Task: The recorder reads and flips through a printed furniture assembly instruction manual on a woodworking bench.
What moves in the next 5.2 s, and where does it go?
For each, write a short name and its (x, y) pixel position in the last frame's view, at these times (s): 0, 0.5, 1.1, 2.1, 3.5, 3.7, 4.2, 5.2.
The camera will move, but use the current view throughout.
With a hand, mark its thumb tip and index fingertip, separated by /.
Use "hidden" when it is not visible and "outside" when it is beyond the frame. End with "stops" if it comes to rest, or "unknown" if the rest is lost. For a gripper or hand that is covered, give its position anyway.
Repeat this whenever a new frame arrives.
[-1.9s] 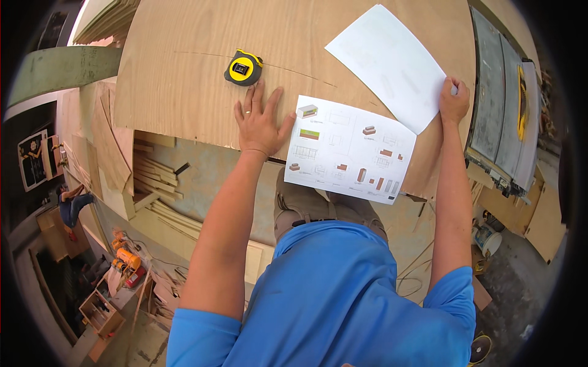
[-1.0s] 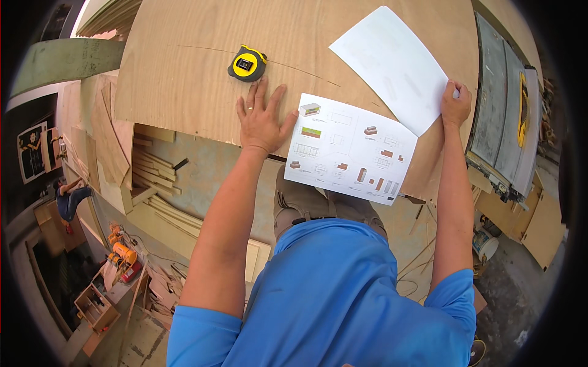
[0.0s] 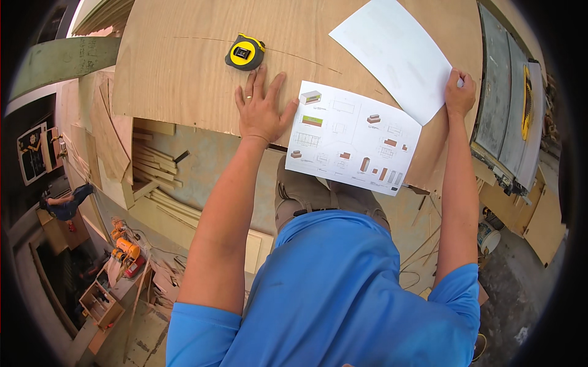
right hand: (454, 69)/(457, 72) (454, 69)/(457, 71) (453, 70)/(457, 71) (453, 69)/(457, 71) (431, 89)/(451, 79) (426, 104)/(447, 94) (424, 109)/(445, 99) (434, 106)/(451, 97)

